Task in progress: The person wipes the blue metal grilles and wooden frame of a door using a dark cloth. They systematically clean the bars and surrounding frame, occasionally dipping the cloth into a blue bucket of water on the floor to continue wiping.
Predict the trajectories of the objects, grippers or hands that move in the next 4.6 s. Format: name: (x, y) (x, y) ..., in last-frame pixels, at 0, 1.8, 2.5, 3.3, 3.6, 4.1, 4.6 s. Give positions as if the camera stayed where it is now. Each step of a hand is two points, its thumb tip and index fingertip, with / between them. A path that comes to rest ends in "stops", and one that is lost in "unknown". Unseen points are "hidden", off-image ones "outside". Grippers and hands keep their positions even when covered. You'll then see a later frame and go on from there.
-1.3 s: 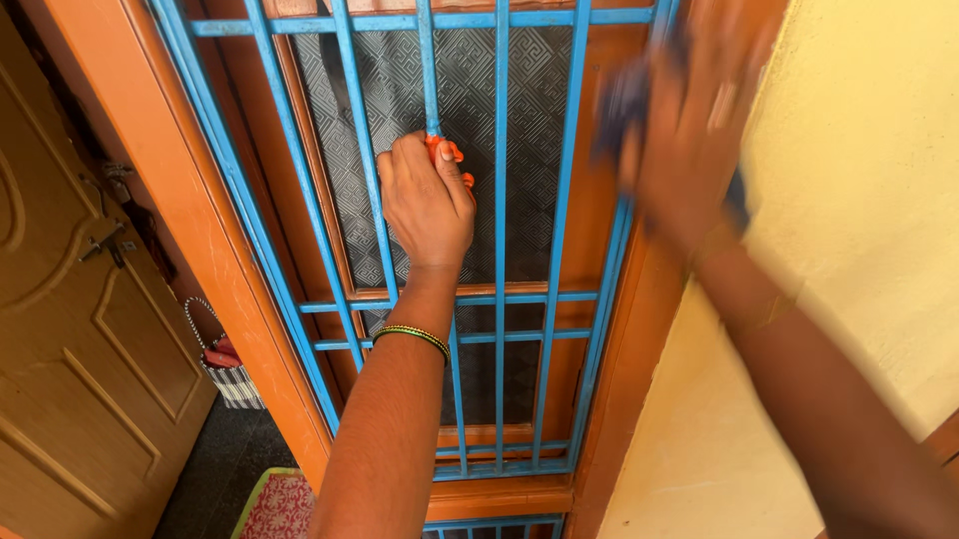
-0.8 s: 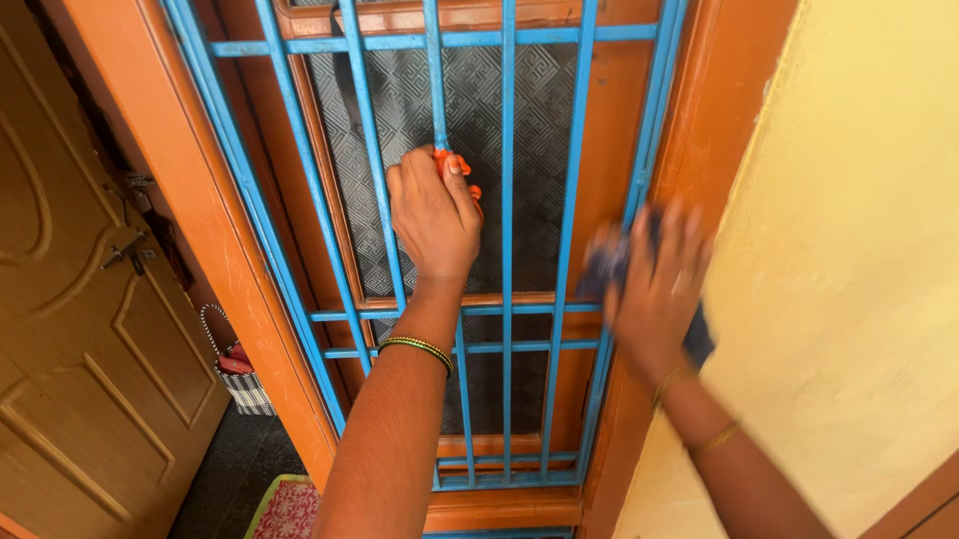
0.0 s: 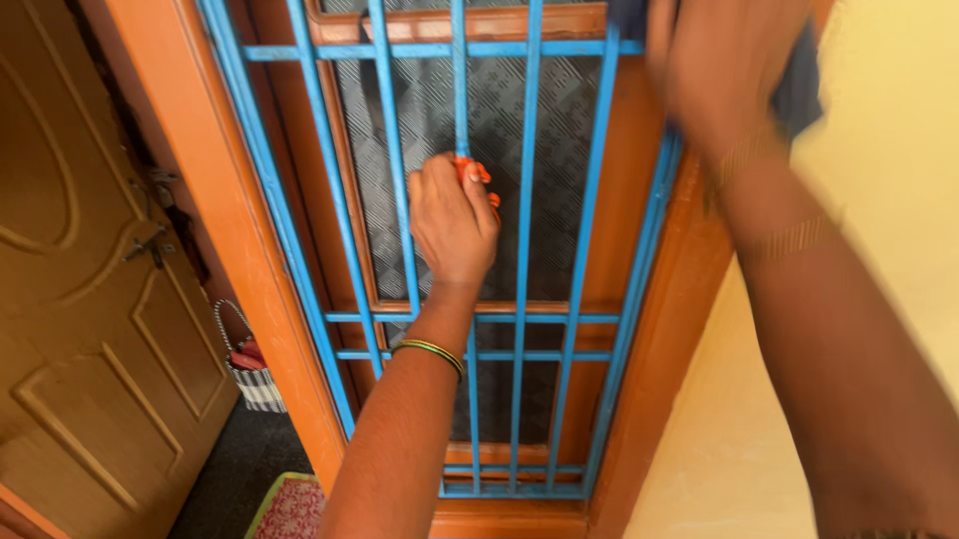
dark blue cloth: (749, 60) outside (568, 120) (502, 227) (416, 180) (442, 249) (445, 258)
left hand: (473, 164)/(464, 166) (465, 159)/(459, 162) (470, 168)/(456, 162) (455, 160)/(447, 125) (455, 71)/(403, 9) (455, 264)/(473, 217) (466, 238)/(480, 193)
right hand: (662, 3)/outside outside unknown

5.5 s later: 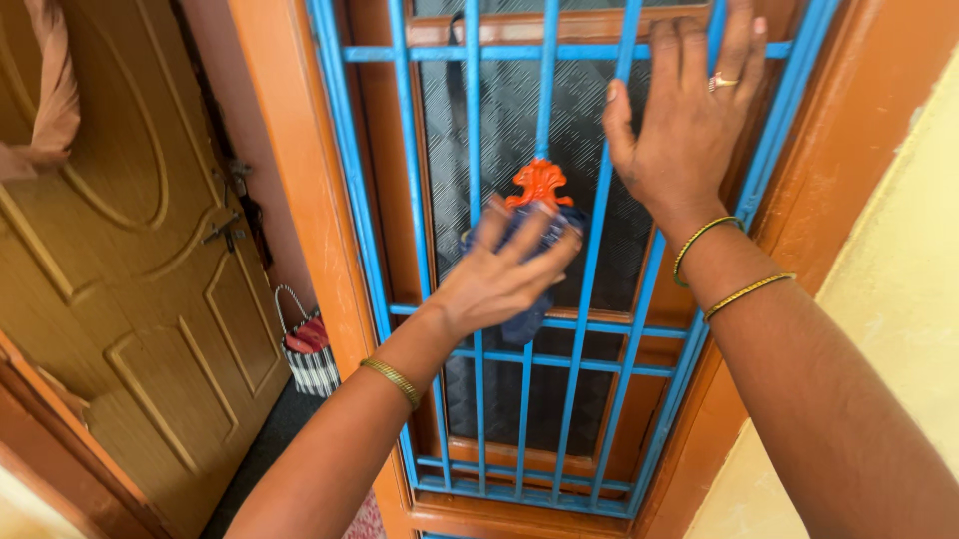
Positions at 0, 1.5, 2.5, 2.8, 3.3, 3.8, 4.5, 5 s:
dark blue cloth: (527, 262) (517, 270) (524, 304) (520, 265) (520, 333) (494, 348) (528, 397) (527, 367)
left hand: (549, 279)/(575, 246) (537, 204)/(543, 175) (530, 255)/(531, 238) (546, 198)/(552, 174) (521, 257)/(519, 245) (529, 275)/(527, 263) (545, 354)/(551, 332) (542, 317)/(542, 306)
right hand: (619, 85)/(662, 24) (618, 89)/(664, 12) (636, 100)/(671, 27) (633, 101)/(668, 28) (634, 100)/(670, 30) (633, 95)/(671, 32) (636, 100)/(669, 41) (639, 96)/(665, 50)

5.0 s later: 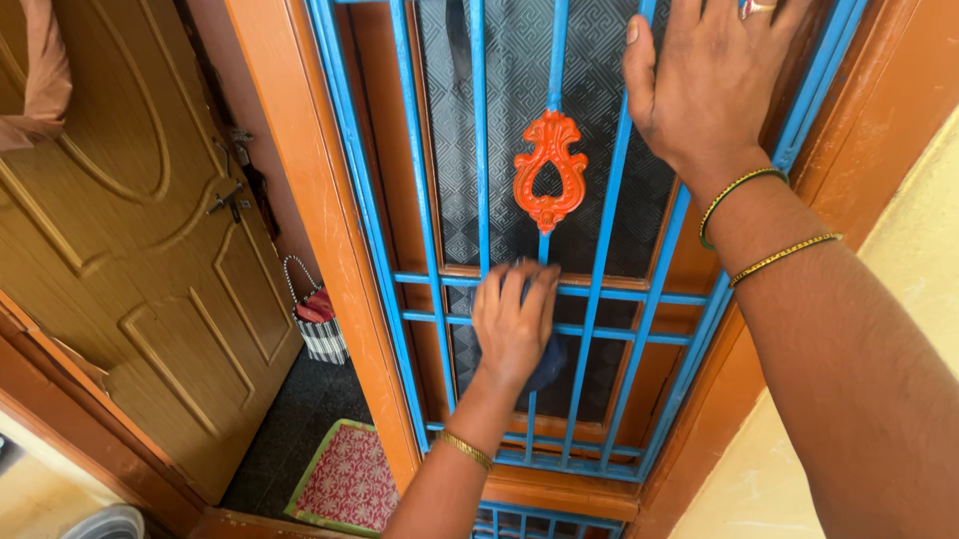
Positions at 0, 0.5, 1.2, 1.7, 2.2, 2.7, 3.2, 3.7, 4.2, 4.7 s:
dark blue cloth: (536, 337) (498, 320) (492, 267) (484, 286) (487, 209) (468, 285) (433, 188) (419, 330) (364, 151) (379, 325)
left hand: (552, 286)/(551, 274) (500, 288)/(504, 268) (498, 215)/(481, 206) (492, 230)/(478, 207) (498, 134)/(477, 110) (461, 218)/(444, 202) (429, 117)/(412, 93) (419, 272)/(417, 260) (351, 75)/(329, 51) (386, 300)/(379, 270)
right hand: (657, 44)/outside (651, 52)/outside (648, 54)/outside (649, 52)/outside (647, 91)/outside (661, 237)/(693, 183) (660, 236)/(698, 182) (655, 238)/(690, 181) stops

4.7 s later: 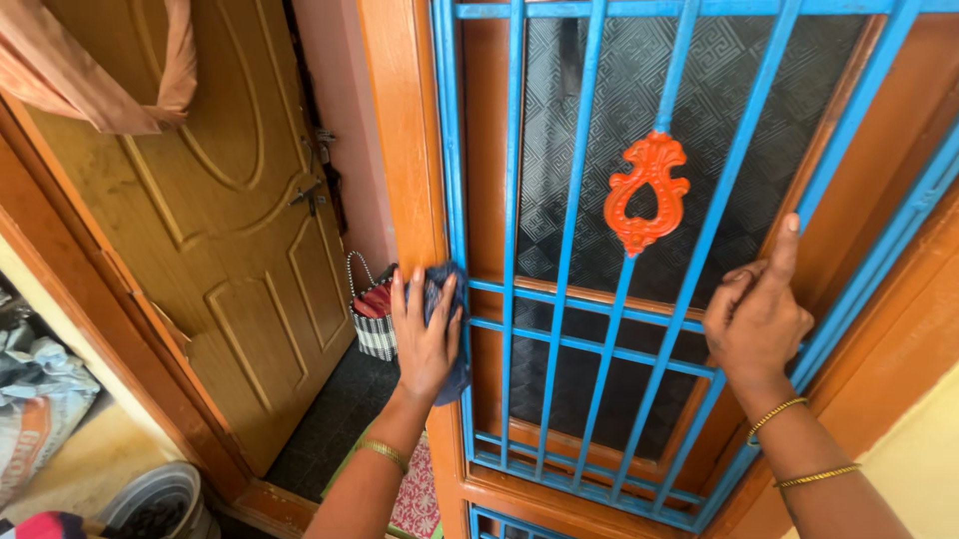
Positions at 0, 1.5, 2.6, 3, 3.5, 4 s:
dark blue cloth: (445, 326) (585, 358) (777, 97) (790, 80) outside outside
left hand: (454, 303)/(451, 273) (581, 352)/(577, 296) (679, 178)/(643, 161) (694, 172)/(644, 155) (669, 176)/(631, 157) (670, 178)/(631, 159)
right hand: (744, 275)/(802, 221) (602, 396)/(632, 358) (728, 114)/(733, 80) (762, 131)/(756, 91) (775, 84)/(751, 30) outside

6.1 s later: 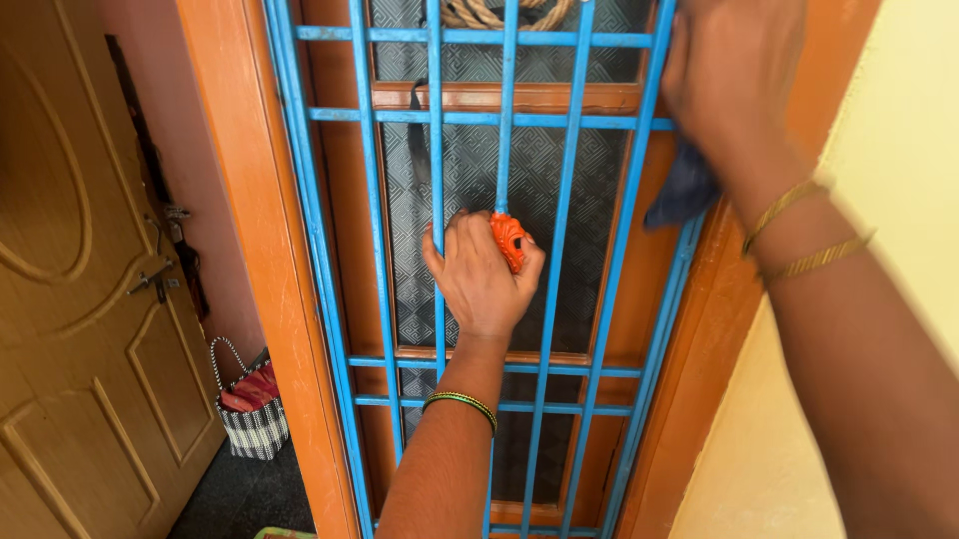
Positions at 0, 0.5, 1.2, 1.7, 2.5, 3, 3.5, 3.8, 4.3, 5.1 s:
dark blue cloth: (692, 150) (714, 128) (581, 354) (611, 187) (586, 327) (588, 301) (693, 177) (666, 231) (673, 215) (650, 324)
right hand: (685, 21)/(684, 2) (693, 90)/(688, 60) (566, 382)/(556, 365) (596, 202)/(587, 159) (584, 332)/(567, 303) (577, 317)/(566, 285) (654, 196)/(665, 138) (657, 257)/(656, 212) (669, 234)/(677, 182) (653, 329)/(652, 299)

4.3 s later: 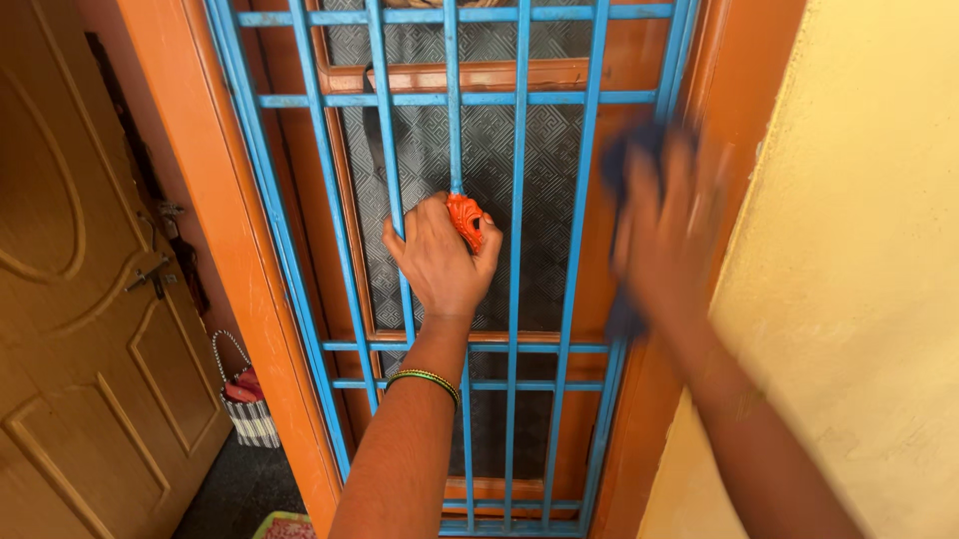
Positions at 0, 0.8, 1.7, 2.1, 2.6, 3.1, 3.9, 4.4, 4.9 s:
dark blue cloth: (641, 195) (624, 303) (660, 262) (688, 138) (626, 376) (608, 39) (488, 62) (421, 99) (434, 89)
right hand: (639, 213)/(643, 162) (628, 308)/(626, 279) (645, 274)/(659, 231) (674, 169)/(687, 116) (620, 383)/(612, 359) outside (471, 55)/(459, 33) (417, 119)/(393, 100) (419, 40)/(399, 40)

